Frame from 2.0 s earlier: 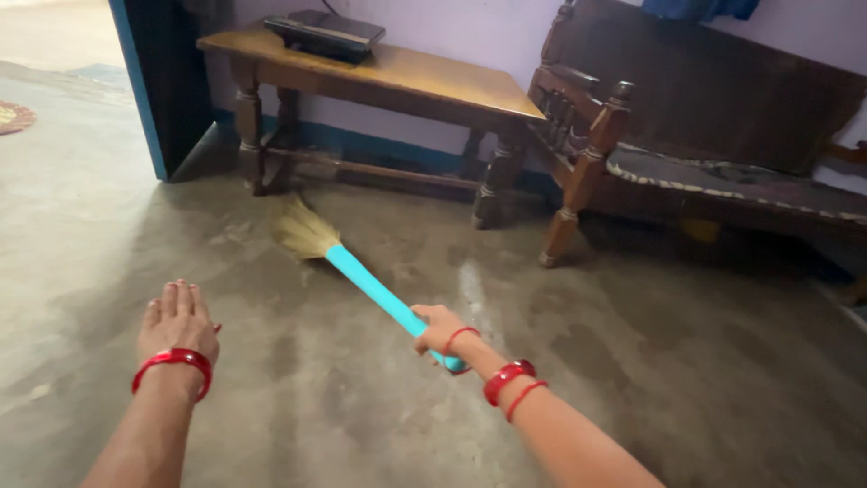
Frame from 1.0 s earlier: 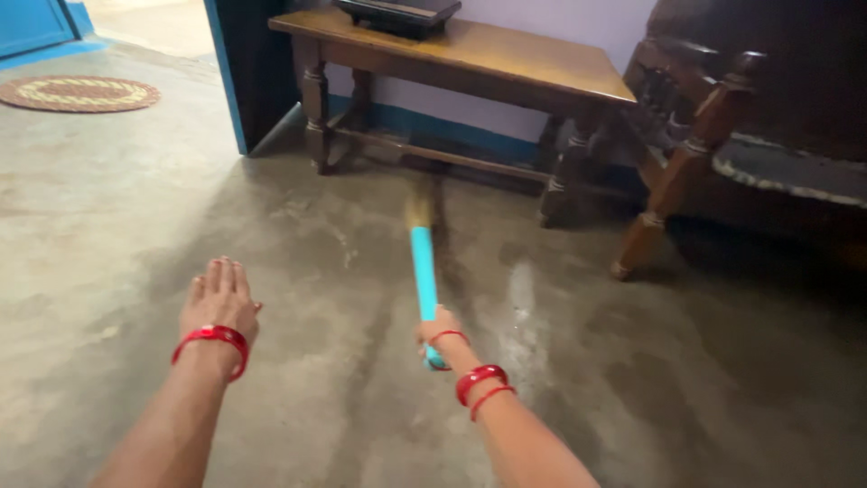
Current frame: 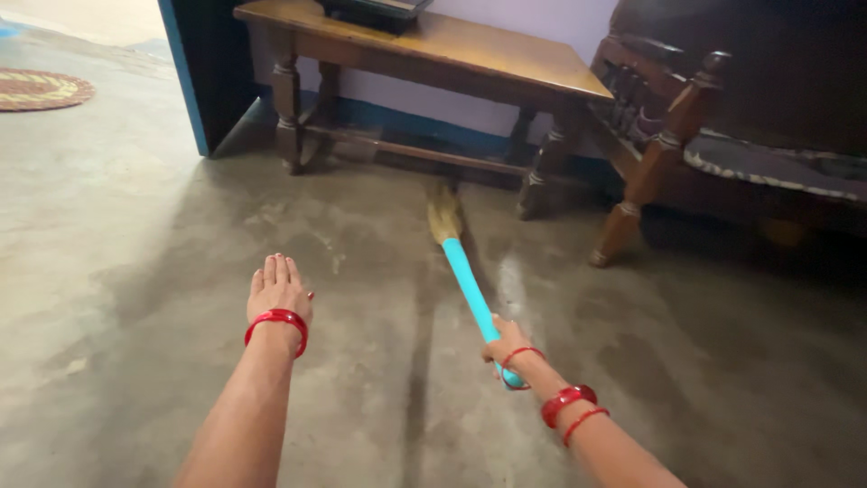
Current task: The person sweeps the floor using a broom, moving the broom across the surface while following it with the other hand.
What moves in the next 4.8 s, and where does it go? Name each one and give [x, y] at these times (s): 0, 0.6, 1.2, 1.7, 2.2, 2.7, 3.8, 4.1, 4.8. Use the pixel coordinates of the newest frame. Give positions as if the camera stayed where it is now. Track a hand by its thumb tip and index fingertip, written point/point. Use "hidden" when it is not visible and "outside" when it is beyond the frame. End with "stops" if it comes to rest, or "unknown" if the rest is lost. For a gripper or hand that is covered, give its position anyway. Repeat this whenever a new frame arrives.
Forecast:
grass broom with turquoise handle: [462, 268] [348, 279] [362, 292] [293, 288] [476, 279] [495, 247] [447, 201] [399, 205] [386, 215]
left hand: [305, 292]/[283, 257] [282, 288]/[260, 251] [283, 288]/[260, 252] [260, 287]/[249, 256] [353, 301]/[346, 273] [285, 311]/[262, 278] [299, 283]/[274, 255] [286, 290]/[259, 262] [286, 285]/[260, 255]
right hand: [488, 358]/[492, 316] [440, 364]/[416, 320] [438, 380]/[425, 333] [405, 380]/[380, 330] [560, 371]/[544, 326] [486, 301]/[490, 301] [447, 256]/[454, 247] [448, 273]/[440, 248] [412, 279]/[413, 261]

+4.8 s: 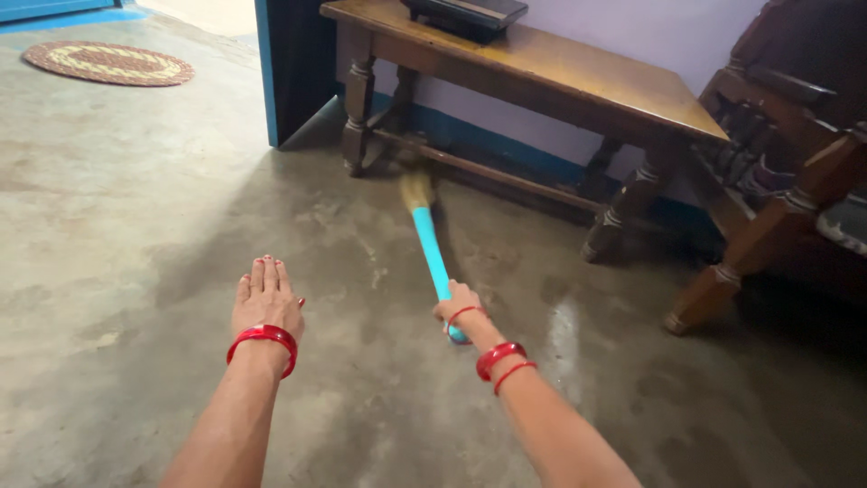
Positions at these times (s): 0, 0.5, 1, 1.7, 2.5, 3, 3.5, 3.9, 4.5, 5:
grass broom with turquoise handle: [427, 235] [449, 254] [438, 257] [316, 291] [310, 265] [261, 289] [307, 230] [301, 154] [308, 176] [307, 223]
left hand: [298, 297]/[276, 260] [300, 285]/[279, 247] [290, 269]/[268, 226] [253, 261]/[223, 218] [220, 282]/[189, 239] [224, 292]/[195, 250] [220, 281]/[193, 244] [224, 280]/[193, 244] [141, 314]/[103, 285] [203, 293]/[169, 259]
right hand: [441, 312]/[448, 290] [480, 340]/[477, 317] [463, 342]/[464, 318] [351, 393]/[353, 360] [378, 375]/[368, 331] [345, 383]/[332, 336] [354, 336]/[348, 301] [305, 219]/[310, 214] [317, 221]/[320, 221] [380, 295]/[370, 263]

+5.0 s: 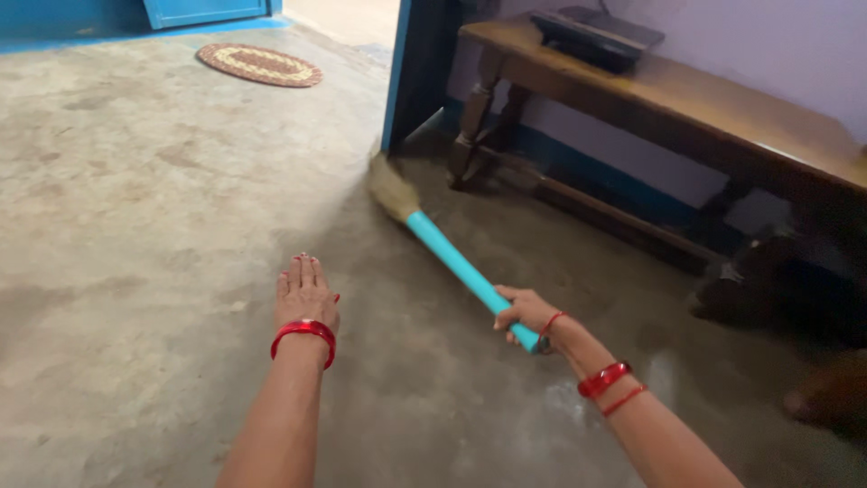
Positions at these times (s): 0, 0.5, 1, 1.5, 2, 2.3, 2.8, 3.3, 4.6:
grass broom with turquoise handle: [433, 239] [439, 238] [360, 268] [396, 251] [329, 292] [245, 257] [354, 298] [184, 260] [162, 264]
left hand: [333, 292]/[311, 255] [359, 294]/[342, 256] [337, 293]/[319, 255] [335, 294]/[315, 256] [326, 284]/[304, 248] [300, 279]/[290, 248] [307, 276]/[296, 246] [251, 274]/[239, 243] [176, 302]/[177, 329]
right hand: [497, 324]/[487, 288] [506, 339]/[493, 301] [403, 359]/[403, 316] [455, 365]/[453, 312] [362, 403]/[368, 345] [345, 383]/[337, 325] [405, 412]/[402, 349] [285, 379]/[273, 322] [176, 331]/[157, 343]

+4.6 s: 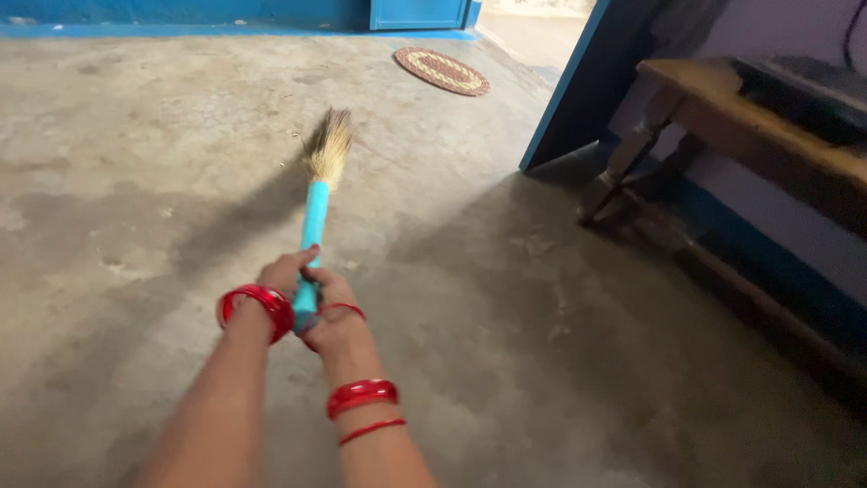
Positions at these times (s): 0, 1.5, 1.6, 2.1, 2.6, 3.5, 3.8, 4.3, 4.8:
grass broom with turquoise handle: [316, 210] [47, 298] [37, 304] outside outside hidden outside outside hidden
left hand: [315, 245]/[310, 267] [193, 354]/[204, 364] [177, 360]/[186, 375] outside outside outside outside outside unknown
right hand: [307, 269]/[291, 273] [192, 405]/[180, 376] [171, 407]/[164, 382] outside outside outside outside outside unknown

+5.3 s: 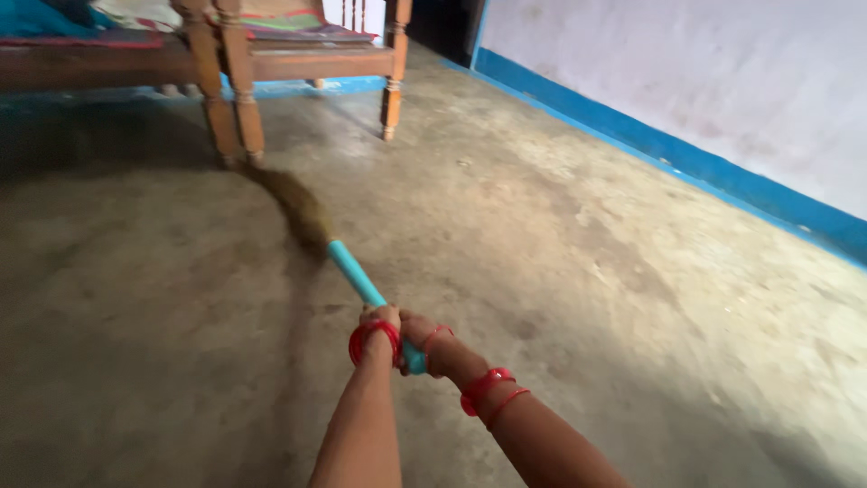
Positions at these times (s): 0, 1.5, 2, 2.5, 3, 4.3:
grass broom with turquoise handle: [345, 262] [446, 241] [427, 232] [439, 266] [606, 305] [529, 286]
left hand: [388, 303]/[367, 308] [440, 290]/[432, 301] [473, 293]/[468, 305] [474, 327]/[468, 336] [612, 360]/[601, 368] [551, 345]/[539, 355]
right hand: [387, 329]/[379, 315] [431, 301]/[431, 294] [470, 317]/[466, 302] [473, 339]/[464, 332] [605, 379]/[601, 371] [543, 363]/[536, 353]

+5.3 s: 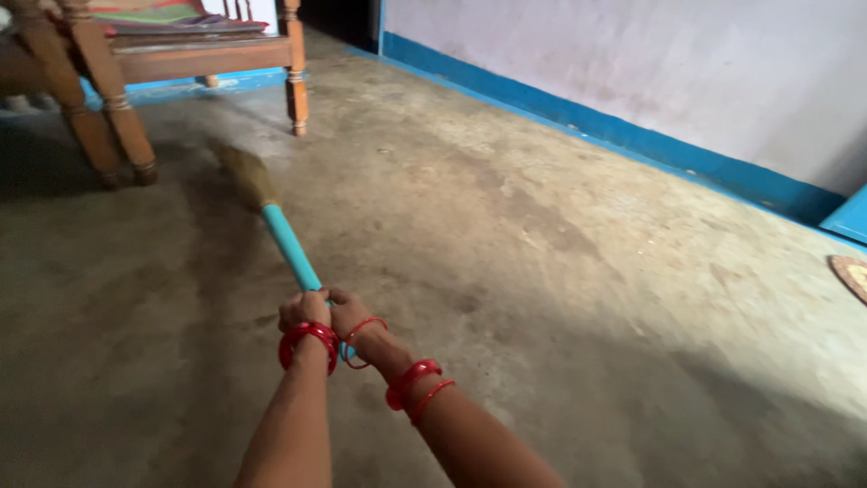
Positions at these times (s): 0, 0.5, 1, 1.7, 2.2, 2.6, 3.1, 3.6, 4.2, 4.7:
grass broom with turquoise handle: [282, 230] [360, 252] [463, 232] [288, 249] [482, 255] [446, 223] [271, 256] [473, 257] [406, 207] [300, 263]
left hand: [325, 291]/[319, 302] [380, 302]/[374, 306] [440, 283]/[432, 290] [347, 297]/[334, 304] [471, 304]/[465, 303] [427, 284]/[419, 271] [313, 300]/[320, 306] [469, 302]/[463, 309] [397, 267]/[394, 278] [349, 303]/[345, 302]
right hand: [314, 307]/[315, 294] [377, 318]/[371, 308] [433, 288]/[429, 286] [326, 305]/[319, 301] [463, 304]/[456, 310] [410, 294]/[427, 272] [315, 311]/[312, 298] [464, 300]/[463, 297] [389, 285]/[396, 265] [380, 344]/[359, 328]

